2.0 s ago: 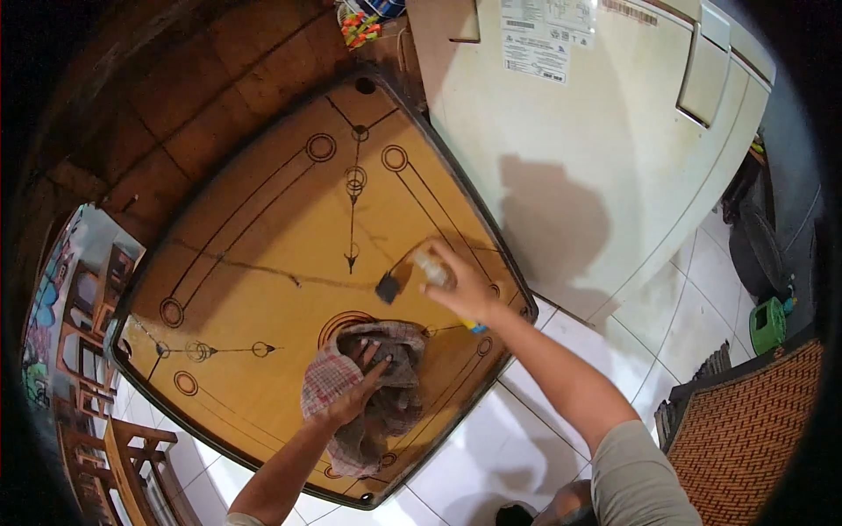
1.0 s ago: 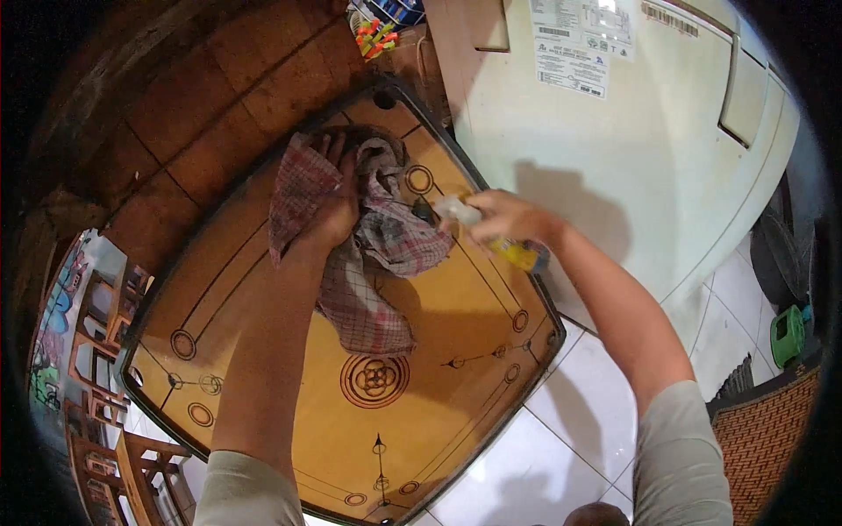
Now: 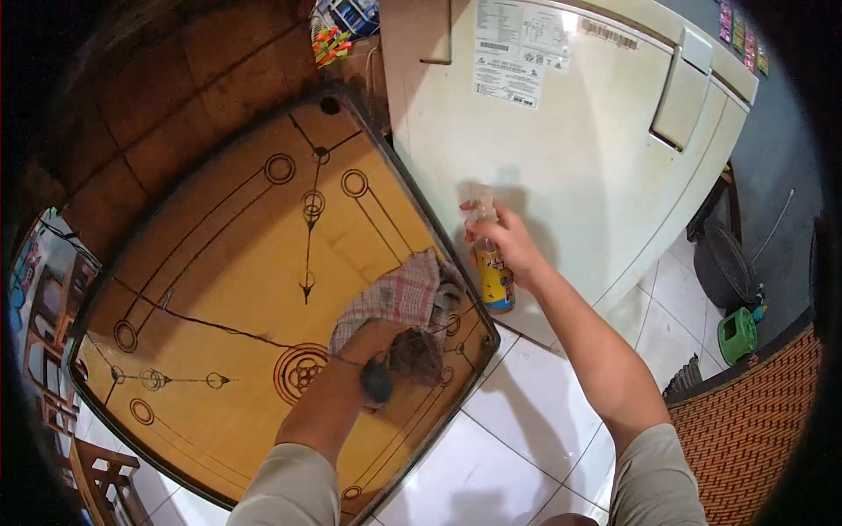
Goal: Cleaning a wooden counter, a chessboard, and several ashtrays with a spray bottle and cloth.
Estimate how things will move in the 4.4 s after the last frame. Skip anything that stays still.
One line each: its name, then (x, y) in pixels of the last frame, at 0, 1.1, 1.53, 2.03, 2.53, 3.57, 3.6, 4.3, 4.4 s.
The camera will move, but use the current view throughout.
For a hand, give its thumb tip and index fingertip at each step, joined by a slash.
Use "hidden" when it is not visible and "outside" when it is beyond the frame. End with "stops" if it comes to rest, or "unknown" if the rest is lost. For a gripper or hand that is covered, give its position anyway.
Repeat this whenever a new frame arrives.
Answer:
gray and red plaid cloth: (401, 316) (426, 307) (291, 181) (328, 225) (359, 229) (311, 183) (294, 190) (221, 442) (300, 489)
spray bottle with yellow label: (491, 260) (484, 261) (456, 229) (426, 161) (384, 122) (501, 271) (494, 269) (358, 435) (328, 453)
left hand: (414, 237)/(409, 208) (444, 269)/(449, 250) (304, 162)/(304, 108) (353, 175)/(350, 141) (372, 221)/(384, 182) (303, 152)/(286, 99) (288, 155)/(262, 107) (213, 455)/(190, 439) (286, 502)/(272, 477)
right hand: (472, 224)/(465, 208) (462, 225)/(458, 220) (425, 189)/(419, 179) (403, 107)/(401, 111) (350, 70)/(358, 68) (478, 225)/(468, 212) (472, 224)/(462, 210) (337, 446)/(321, 421) (308, 464)/(295, 445)

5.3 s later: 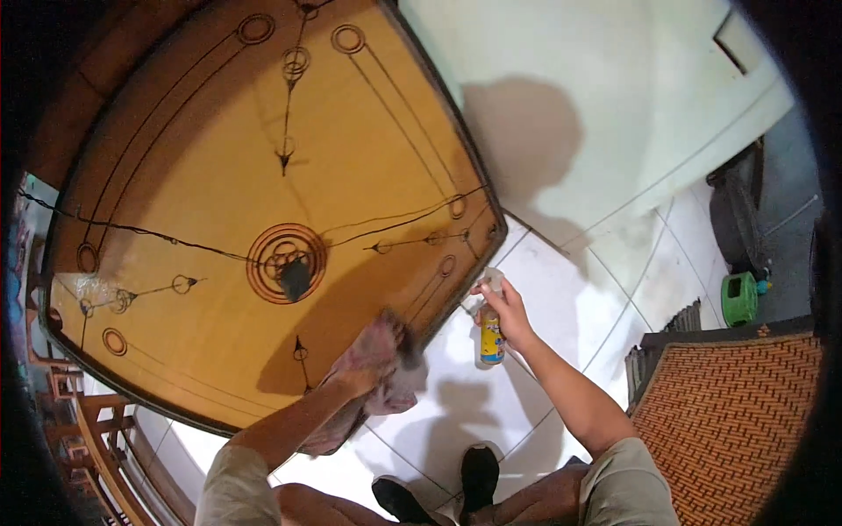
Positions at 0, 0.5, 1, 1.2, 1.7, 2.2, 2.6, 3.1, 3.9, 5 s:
gray and red plaid cloth: (375, 381) (418, 375) (431, 459) outside hidden hidden hidden hidden hidden hidden
spray bottle with yellow label: (491, 325) (569, 357) (671, 456) hidden hidden hidden hidden hidden hidden hidden
left hand: (390, 367)/(401, 339) (399, 373)/(412, 350) (402, 501)/(409, 471) outside unknown
right hand: (482, 289)/(478, 281) (561, 330)/(557, 310) (677, 421)/(654, 352) unknown

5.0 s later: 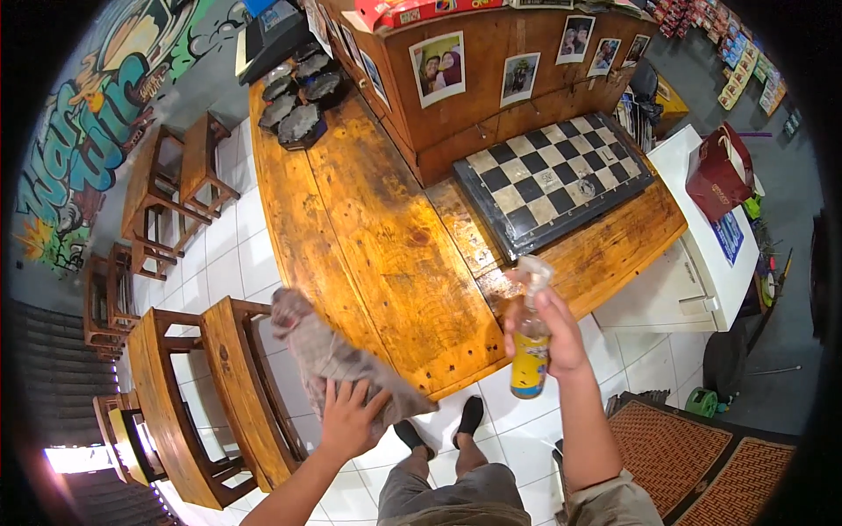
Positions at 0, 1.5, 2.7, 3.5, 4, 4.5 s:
gray and red plaid cloth: (345, 368) (385, 269) (313, 221) (400, 329) (467, 312) (419, 263)
spray bottle with yellow label: (531, 339) (470, 371) (343, 303) (466, 440) (482, 458) (450, 427)
left hand: (388, 424)/(390, 389) (407, 297)/(413, 250) (304, 277)/(323, 250) (401, 417)/(441, 371) (504, 399)/(528, 336) (417, 282)/(432, 224)
right hand: (543, 291)/(516, 277) (511, 331)/(496, 300) (370, 260)/(378, 245) (531, 436)/(523, 392) (527, 452)/(526, 423) (480, 423)/(497, 386)

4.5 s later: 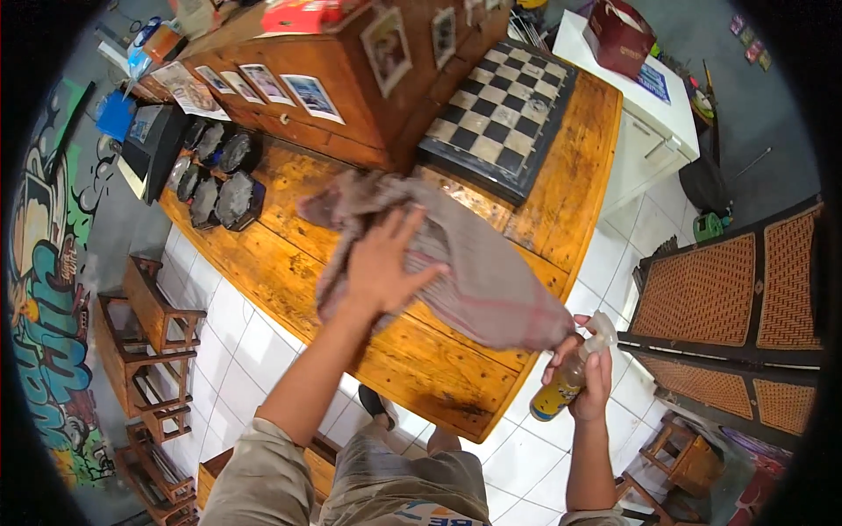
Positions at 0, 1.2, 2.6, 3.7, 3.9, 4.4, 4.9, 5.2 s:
gray and red plaid cloth: (434, 260) (363, 229) (343, 289) (344, 252) (347, 254) (323, 291) (355, 269) (372, 270)
spray bottle with yellow label: (568, 375) (434, 292) (432, 323) (373, 307) (377, 332) (354, 401) (309, 418) (249, 352)
left hand: (445, 278)/(420, 219) (377, 244)/(359, 221) (328, 308)/(331, 259) (358, 271)/(371, 229) (368, 252)/(378, 219) (326, 316)/(328, 275) (363, 276)/(365, 234) (263, 228)/(247, 178)
right hand: (593, 351)/(576, 316) (464, 241)/(454, 240) (454, 283)/(448, 257) (378, 281)/(424, 258) (385, 300)/(415, 279) (351, 372)/(368, 341) (317, 390)/(340, 367) (252, 324)/(281, 300)

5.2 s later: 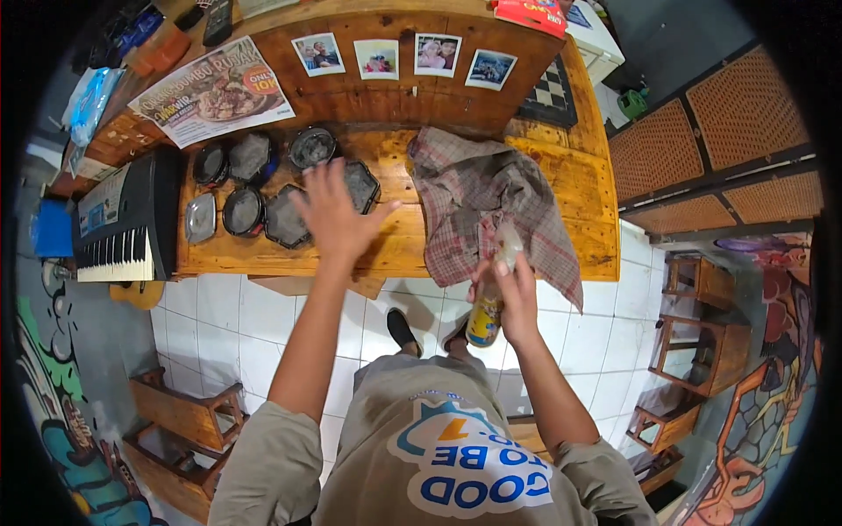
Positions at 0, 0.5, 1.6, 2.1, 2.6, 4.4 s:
gray and red plaid cloth: (487, 204) (487, 204) (487, 204) (487, 204) (487, 204) (371, 311)
spray bottle with yellow label: (489, 296) (473, 286) (491, 303) (600, 203) (598, 192) (601, 196)
black hexagonal ashtray: (355, 187) (362, 185) (457, 217) (484, 215) (525, 215) (516, 282)
left hand: (398, 200)/(354, 160) (385, 214)/(333, 158) (439, 247)/(450, 235) (496, 249)/(465, 190) (546, 249)/(495, 186) (270, 222)/(309, 266)
right hand: (498, 261)/(489, 237) (473, 262)/(470, 234) (467, 275)/(461, 265) (591, 193)/(597, 172) (581, 199)/(600, 165) (562, 259)/(509, 240)

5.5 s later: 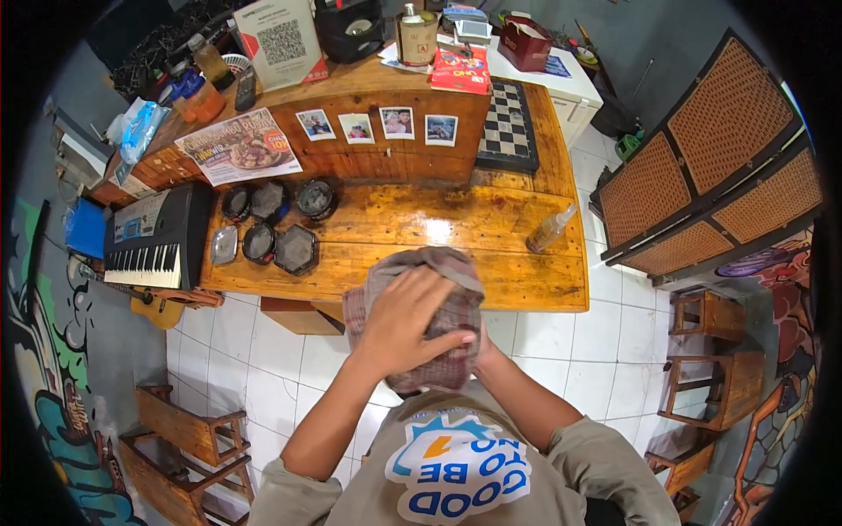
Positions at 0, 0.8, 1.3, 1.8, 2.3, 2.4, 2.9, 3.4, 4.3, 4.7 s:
gray and red plaid cloth: (418, 316) (386, 305) (385, 294) (429, 294) (421, 292) (428, 290) (432, 319) (439, 332) (432, 307) (529, 221)
spray bottle with yellow label: (550, 230) (550, 230) (550, 230) (550, 230) (550, 230) (550, 230) (550, 230) (550, 230) (540, 232) (560, 257)
black hexagonal ashtray: hidden (427, 257) (420, 287) (439, 305) (469, 223) (482, 217) (498, 208) (478, 212) (490, 175) (490, 175)
left hand: (471, 343)/(460, 289) (418, 311)/(375, 272) (375, 266)/(392, 261) (440, 309)/(442, 284) (413, 285)/(425, 276) (457, 302)/(457, 275) (408, 277)/(396, 275) (468, 283)/(412, 242) (435, 278)/(404, 275) (514, 137)/(497, 161)
right hand: (462, 292)/(427, 284) (472, 259)/(429, 245) (446, 266)/(405, 270) (448, 268)/(414, 270) (496, 235)/(459, 225) (500, 233)/(467, 225) (501, 231)/(465, 223) (472, 236)/(443, 236) (521, 244)/(532, 225) (546, 270)/(549, 237)

